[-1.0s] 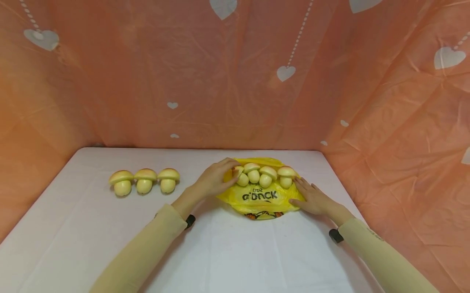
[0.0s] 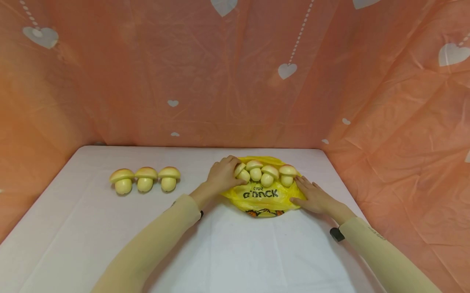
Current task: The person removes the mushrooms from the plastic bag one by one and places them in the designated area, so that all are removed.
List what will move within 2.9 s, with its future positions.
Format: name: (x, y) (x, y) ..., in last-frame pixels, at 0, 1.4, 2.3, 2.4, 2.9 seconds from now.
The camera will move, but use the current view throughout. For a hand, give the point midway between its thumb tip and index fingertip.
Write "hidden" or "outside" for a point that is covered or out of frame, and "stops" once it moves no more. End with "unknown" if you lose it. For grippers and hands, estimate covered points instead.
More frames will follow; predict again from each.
yellow toy mushroom: (242, 173) (244, 172) (243, 169) (243, 168) (237, 164)
left hand: (241, 173) (245, 172) (243, 169) (243, 169) (237, 164)

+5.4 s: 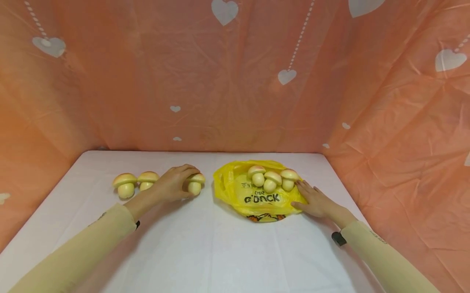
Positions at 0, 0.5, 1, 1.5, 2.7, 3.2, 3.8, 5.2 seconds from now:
left hand: (194, 184) (193, 184) (192, 184) (194, 180) (240, 163) (254, 166) (259, 174) (257, 174)

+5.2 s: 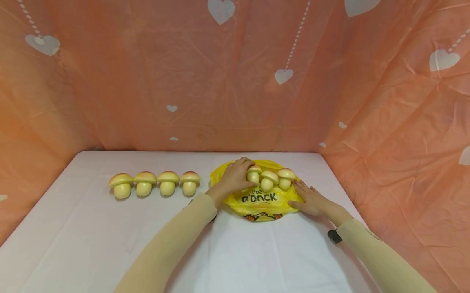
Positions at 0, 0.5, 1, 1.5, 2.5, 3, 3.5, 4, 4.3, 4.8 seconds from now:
yellow toy mushroom: (253, 174) (254, 172) (253, 173) (240, 179) (198, 198) (174, 202) (144, 209) (119, 212) (113, 213) (113, 218)
left hand: (254, 174) (254, 172) (252, 173) (239, 181) (196, 199) (171, 203) (142, 212) (119, 215) (115, 215) (112, 219)

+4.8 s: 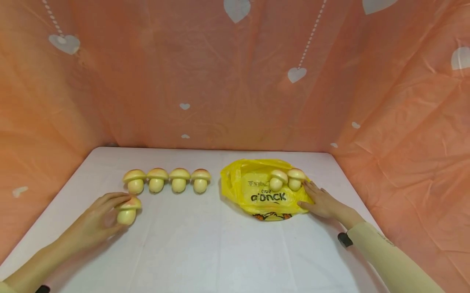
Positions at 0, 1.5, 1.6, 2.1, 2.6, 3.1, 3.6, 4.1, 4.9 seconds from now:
left hand: (126, 213) (131, 204) (134, 198) (174, 181) (218, 169) (255, 168) (274, 171) (278, 178) (279, 180)

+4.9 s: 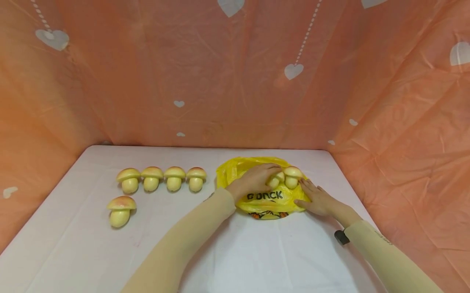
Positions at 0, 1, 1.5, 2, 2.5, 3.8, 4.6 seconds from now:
yellow toy mushroom: (275, 178) (275, 171) (262, 169) (241, 172) (208, 178) (149, 202) (148, 212)
left hand: (276, 178) (275, 171) (262, 171) (239, 173) (206, 180) (147, 204) (149, 213)

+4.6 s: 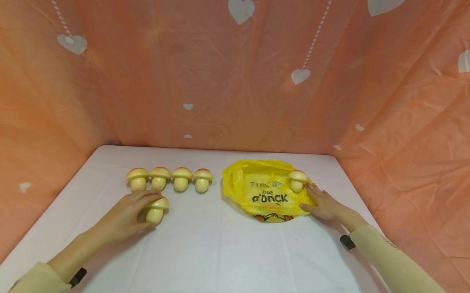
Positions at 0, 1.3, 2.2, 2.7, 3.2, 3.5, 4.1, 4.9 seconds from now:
left hand: (156, 211) (161, 204) (215, 179) (243, 172) (272, 173) (284, 177) (292, 181) (299, 181)

